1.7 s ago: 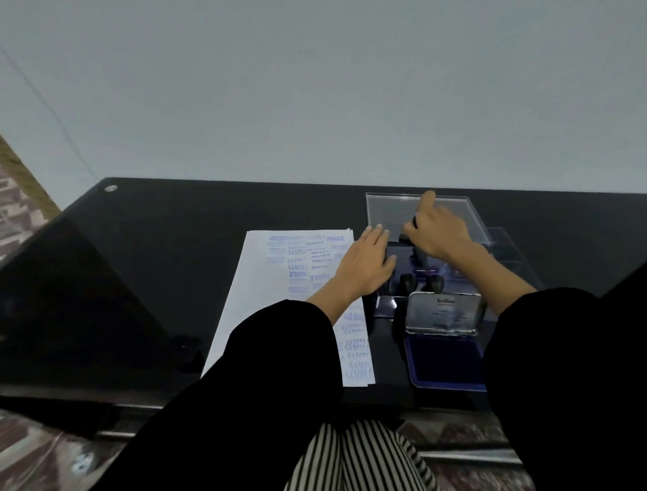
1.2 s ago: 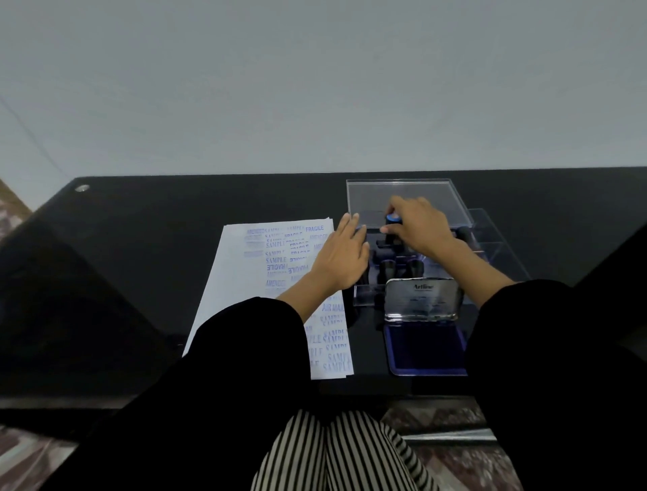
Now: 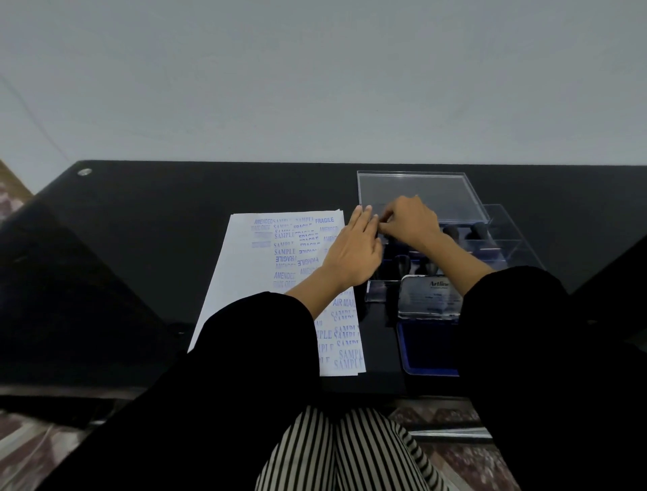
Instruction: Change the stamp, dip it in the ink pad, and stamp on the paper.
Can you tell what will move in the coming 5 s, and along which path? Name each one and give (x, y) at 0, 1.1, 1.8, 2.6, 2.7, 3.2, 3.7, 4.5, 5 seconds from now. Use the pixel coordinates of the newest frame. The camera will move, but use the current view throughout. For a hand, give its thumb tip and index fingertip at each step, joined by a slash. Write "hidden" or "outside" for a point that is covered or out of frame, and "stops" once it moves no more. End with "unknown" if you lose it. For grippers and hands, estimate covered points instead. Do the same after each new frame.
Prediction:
black rubber stamp with blue cap: (385, 228) (451, 230) (473, 326) (444, 334) (445, 340) (436, 324) (436, 325) (441, 333) (439, 329)
left hand: (376, 235)/(372, 211) (386, 271)/(392, 241) (402, 357)/(397, 317) (397, 343)/(396, 310) stops
right hand: (376, 219)/(384, 225) (446, 222)/(466, 209) (457, 329)/(462, 316) (436, 331)/(450, 347) (441, 339)/(456, 358) (434, 333)/(442, 341) (441, 319)/(446, 332) (441, 336)/(450, 348) (444, 311)/(447, 327)

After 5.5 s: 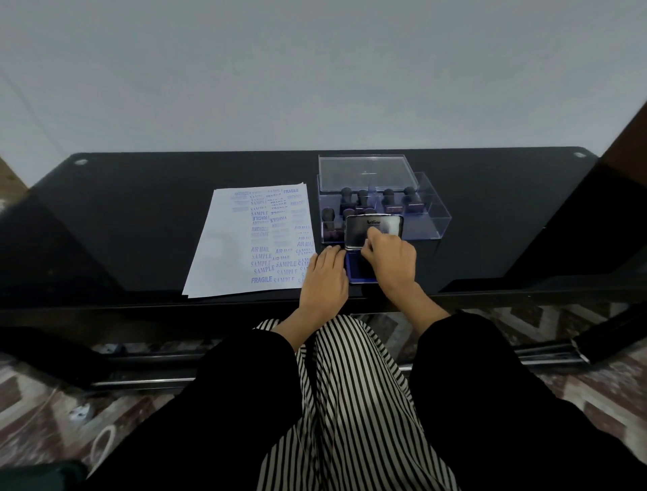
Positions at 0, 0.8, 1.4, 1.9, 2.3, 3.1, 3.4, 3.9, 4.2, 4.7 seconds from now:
black rubber stamp with blue cap: (371, 249) (373, 252) (370, 242) (283, 189) (243, 200) (235, 207) stops
left hand: (342, 267)/(343, 245) (343, 267)/(343, 245) (336, 256)/(342, 242) (221, 201)/(236, 202) (216, 205)/(216, 192) (220, 216)/(218, 201) stops
right hand: (378, 235)/(378, 245) (373, 239)/(378, 249) (363, 230)/(373, 239) (278, 166)/(288, 171) (235, 182)/(243, 190) (228, 190)/(236, 196) (229, 190)/(236, 195) (234, 200)/(237, 203) (230, 191)/(237, 198) (230, 191)/(237, 197)

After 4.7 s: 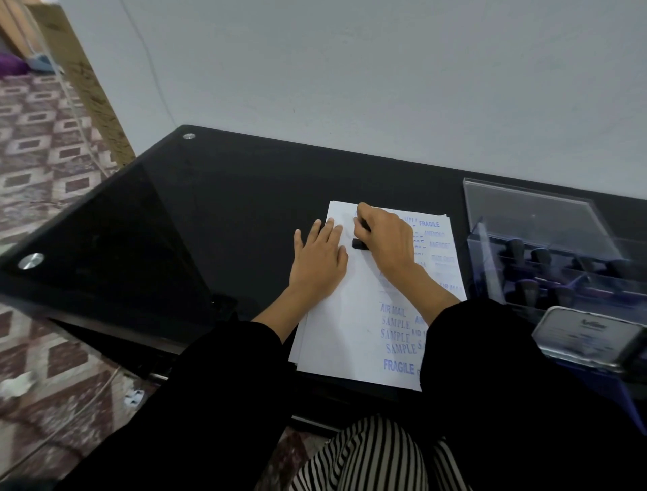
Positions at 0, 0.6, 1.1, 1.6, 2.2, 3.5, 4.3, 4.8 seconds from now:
black rubber stamp with blue cap: (362, 236) (361, 236) (361, 236) (361, 235) (362, 235) (562, 223) (510, 236) (507, 241)
left hand: (340, 243)/(338, 220) (340, 244)/(337, 220) (340, 243)/(337, 220) (340, 243)/(337, 220) (340, 243)/(337, 221) (508, 254)/(491, 241) (492, 237)/(483, 228) (492, 236)/(481, 227)
right hand: (360, 213)/(368, 224) (360, 214)/(368, 226) (359, 214)/(367, 225) (362, 212)/(367, 224) (360, 212)/(367, 222) (536, 203)/(563, 199) (487, 226)/(494, 222) (493, 227)/(499, 225)

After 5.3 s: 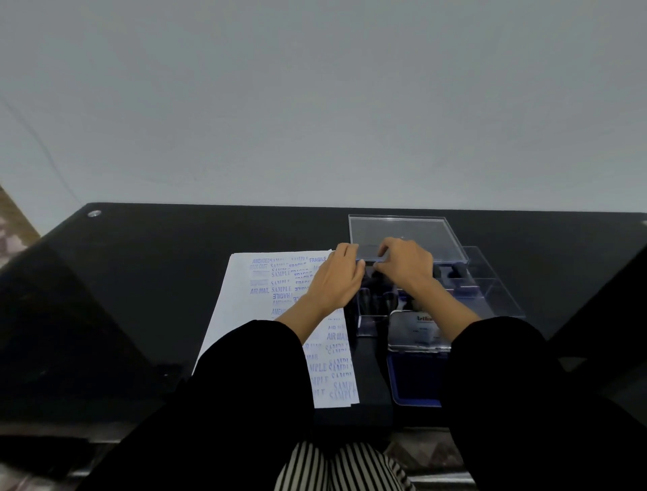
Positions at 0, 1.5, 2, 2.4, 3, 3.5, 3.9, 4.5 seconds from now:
black rubber stamp with purple top: hidden (411, 290) (407, 287) (420, 283) (454, 363) (441, 385) (423, 380) (419, 375)
left hand: (362, 259)/(358, 249) (382, 300)/(387, 280) (383, 300)/(386, 279) (384, 295)/(391, 280) (378, 367)/(388, 341) (377, 378)/(379, 349) (373, 375)/(376, 347) (372, 375)/(375, 347)
right hand: (374, 260)/(381, 251) (409, 289)/(414, 286) (408, 295)/(416, 286) (416, 279)/(426, 263) (436, 364)/(442, 339) (425, 382)/(436, 376) (412, 359)/(422, 368) (412, 357)/(422, 372)

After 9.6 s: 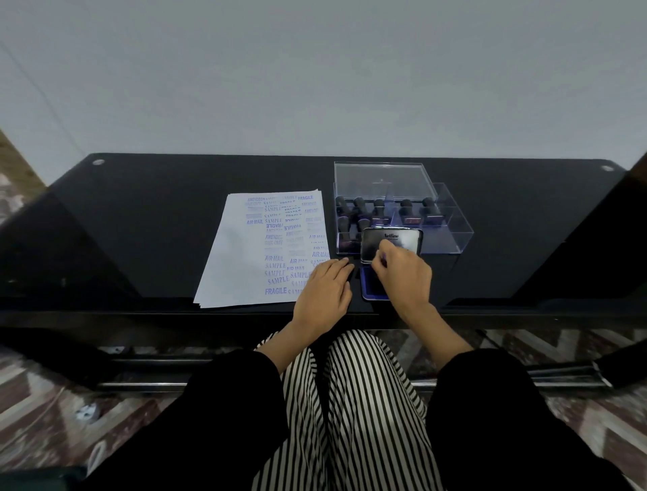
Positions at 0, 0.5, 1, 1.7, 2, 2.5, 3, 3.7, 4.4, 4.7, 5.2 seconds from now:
black rubber stamp with purple top: (383, 263) (385, 270) (378, 255) (262, 213) (253, 215) stops
left hand: (350, 280)/(350, 262) (349, 279)/(351, 257) (325, 254)/(334, 249) (224, 215)/(230, 201) (228, 223)/(232, 206) (227, 226)/(230, 209) stops
right hand: (382, 256)/(387, 265) (379, 267)/(389, 272) (373, 242)/(381, 253) (255, 188)/(266, 204) (242, 192)/(253, 205) (243, 198)/(253, 211) (243, 199)/(249, 209) (243, 199)/(251, 211) (245, 203)/(253, 215) (245, 198)/(253, 211) (244, 196)/(251, 208)

